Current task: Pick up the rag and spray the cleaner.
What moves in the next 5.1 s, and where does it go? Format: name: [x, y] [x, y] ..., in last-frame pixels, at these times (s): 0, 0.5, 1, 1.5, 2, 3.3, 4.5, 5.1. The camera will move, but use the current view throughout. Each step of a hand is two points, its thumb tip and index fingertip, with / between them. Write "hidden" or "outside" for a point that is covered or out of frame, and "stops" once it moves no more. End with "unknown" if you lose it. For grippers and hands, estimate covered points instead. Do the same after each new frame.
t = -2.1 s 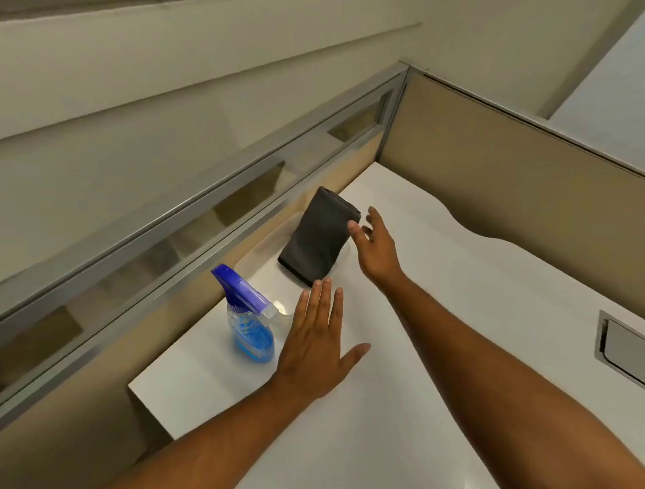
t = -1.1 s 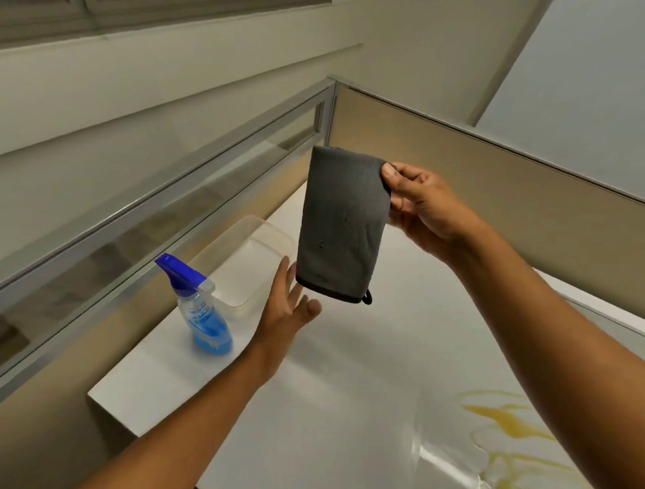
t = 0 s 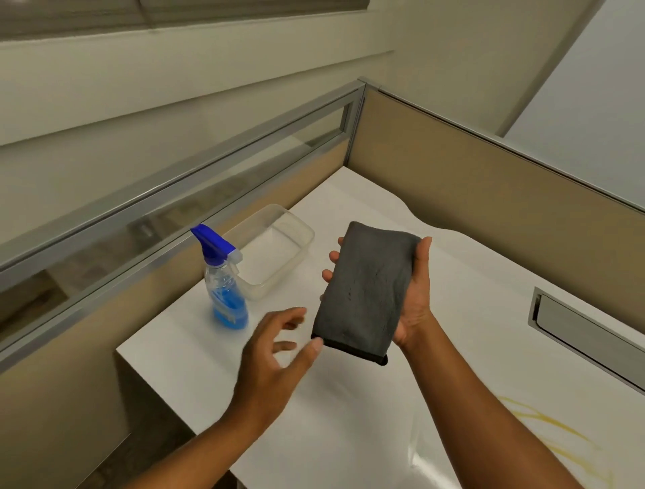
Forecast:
dark gray folded rag: [367, 291] [330, 285] [312, 283] [319, 287] [341, 278] [366, 278] [349, 308] [364, 334]
blue cleaner spray bottle: [223, 281] [223, 281] [225, 289] [226, 291] [246, 300] [271, 337] [214, 278] [207, 289]
left hand: [322, 333]/[307, 307] [218, 276]/[186, 233] [234, 285]/[215, 256] [257, 284]/[253, 264] [304, 265]/[288, 272] [341, 296]/[323, 302] [222, 256]/[224, 257] [214, 314]/[169, 287]
right hand: [420, 238]/[339, 245] [373, 226]/[297, 242] [357, 226]/[281, 242] [362, 230]/[288, 245] [386, 226]/[327, 233] [423, 233]/[344, 231] [409, 261]/[335, 256] [426, 286]/[345, 278]

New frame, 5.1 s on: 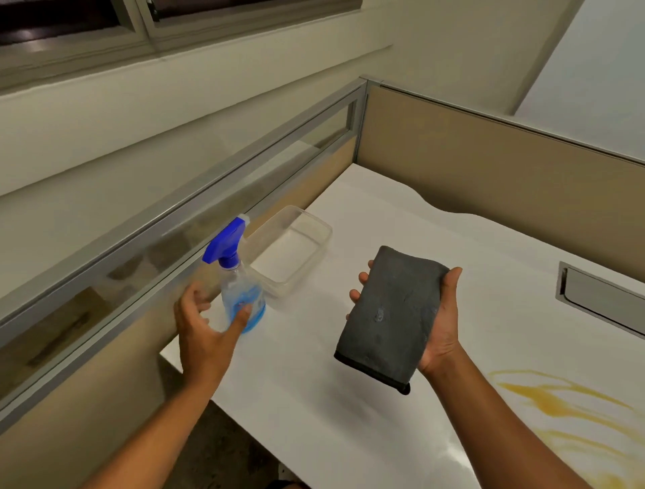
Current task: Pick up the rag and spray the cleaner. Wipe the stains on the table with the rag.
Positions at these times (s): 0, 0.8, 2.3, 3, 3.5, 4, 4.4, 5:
dark gray folded rag: [393, 317] [602, 419] [551, 459] [529, 483] [525, 399] [564, 468] outside [533, 482]
left hand: [250, 310]/[207, 289] [560, 462]/[559, 427] [442, 421]/[446, 352] stops
right hand: [450, 266]/[370, 266] outside/[597, 367] [525, 457]/[538, 430] [498, 478]/[509, 445] [499, 390]/[508, 367] [534, 448]/[549, 423] outside/[499, 461] [503, 467]/[515, 435]

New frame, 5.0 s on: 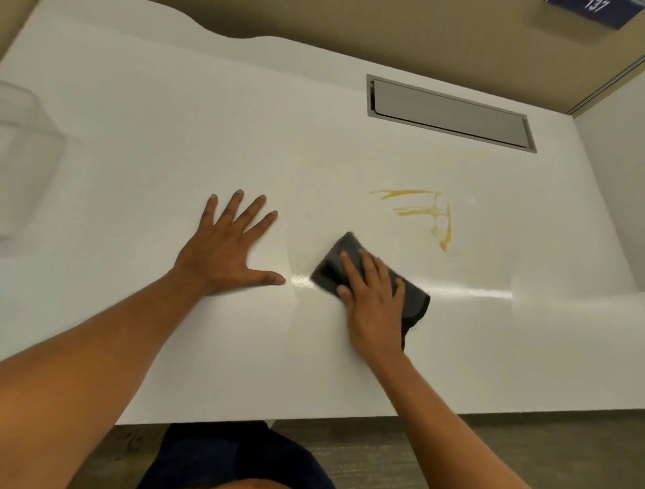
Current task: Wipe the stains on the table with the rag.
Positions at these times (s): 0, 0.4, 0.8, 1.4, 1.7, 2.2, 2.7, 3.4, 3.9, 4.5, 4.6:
dark gray folded rag: [369, 285] [447, 278] [386, 314] [378, 308] [471, 289] [422, 307] [391, 250] [401, 228] [451, 233] [436, 289] [457, 250]
right hand: [346, 287]/[350, 255] [428, 269]/[439, 246] [361, 322]/[362, 289] [351, 308]/[358, 277] [454, 275]/[468, 257] [401, 313]/[399, 282] [371, 256]/[370, 227] [381, 229]/[380, 204] [433, 226]/[435, 201] [415, 294]/[410, 264] [438, 246]/[439, 221]

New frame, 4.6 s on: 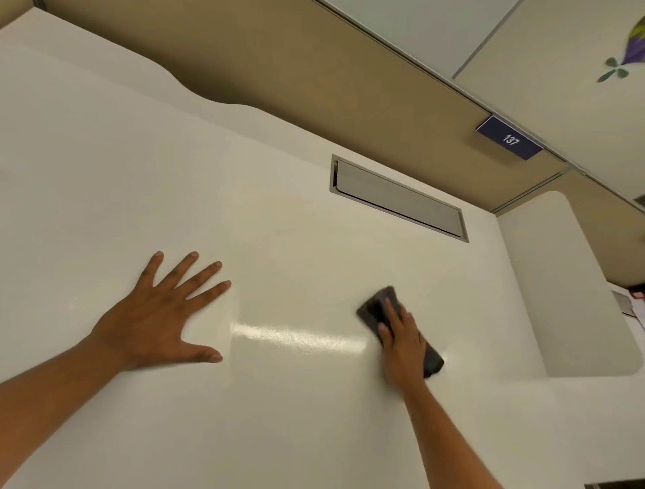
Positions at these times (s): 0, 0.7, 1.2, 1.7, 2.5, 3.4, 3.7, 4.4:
dark gray folded rag: [399, 331] [391, 375] [321, 285] [321, 274] [375, 320] [433, 363] [364, 345] [400, 345]
right hand: [383, 325]/[385, 300] [371, 377]/[372, 344] [302, 284]/[305, 257] [303, 271]/[307, 245] [360, 316]/[363, 293] [418, 353]/[426, 328] [348, 337]/[359, 310] [384, 334]/[396, 311]

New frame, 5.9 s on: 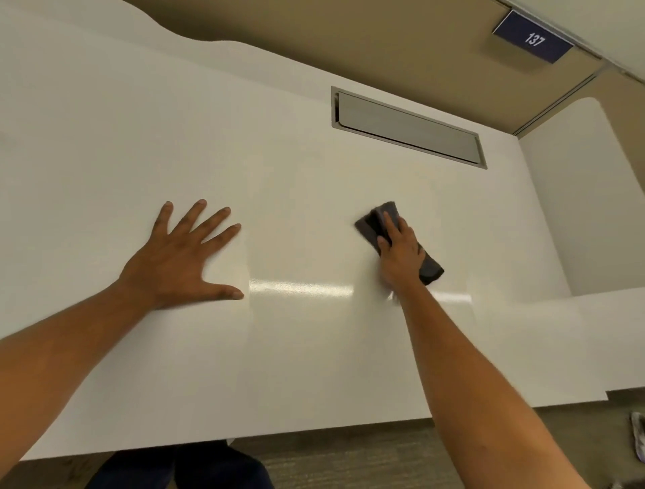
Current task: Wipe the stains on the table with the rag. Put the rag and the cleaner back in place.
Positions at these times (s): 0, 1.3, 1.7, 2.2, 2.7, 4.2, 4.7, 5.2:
dark gray folded rag: [398, 244] [315, 232] [278, 313] [275, 332] [309, 281] outside outside outside
left hand: [240, 292]/[237, 221] [240, 291]/[236, 221] [240, 289]/[237, 222] [226, 269]/[226, 236] [258, 256]/[287, 237] outside outside outside
right hand: [384, 240]/[388, 215] [313, 245]/[304, 217] [291, 316]/[286, 286] [271, 319]/[283, 321] [354, 253]/[338, 258] outside outside outside

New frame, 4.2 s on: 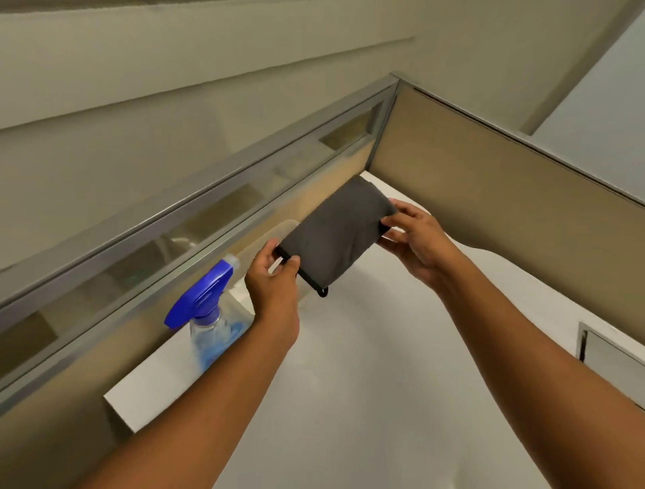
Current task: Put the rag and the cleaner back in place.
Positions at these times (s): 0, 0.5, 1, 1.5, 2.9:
dark gray folded rag: [336, 232] [292, 235] [282, 242] [243, 248] [243, 248]
blue cleaner spray bottle: [210, 321] [210, 321] [210, 321] [237, 314] [290, 254]
left hand: [294, 259]/[276, 240] [262, 263]/[262, 263] [296, 284]/[280, 276] [228, 374]/[190, 353] [262, 282]/[252, 249]
right hand: [383, 223]/[376, 207] [338, 225]/[335, 212] [334, 237]/[352, 214] [228, 337]/[217, 301] [250, 265]/[278, 240]

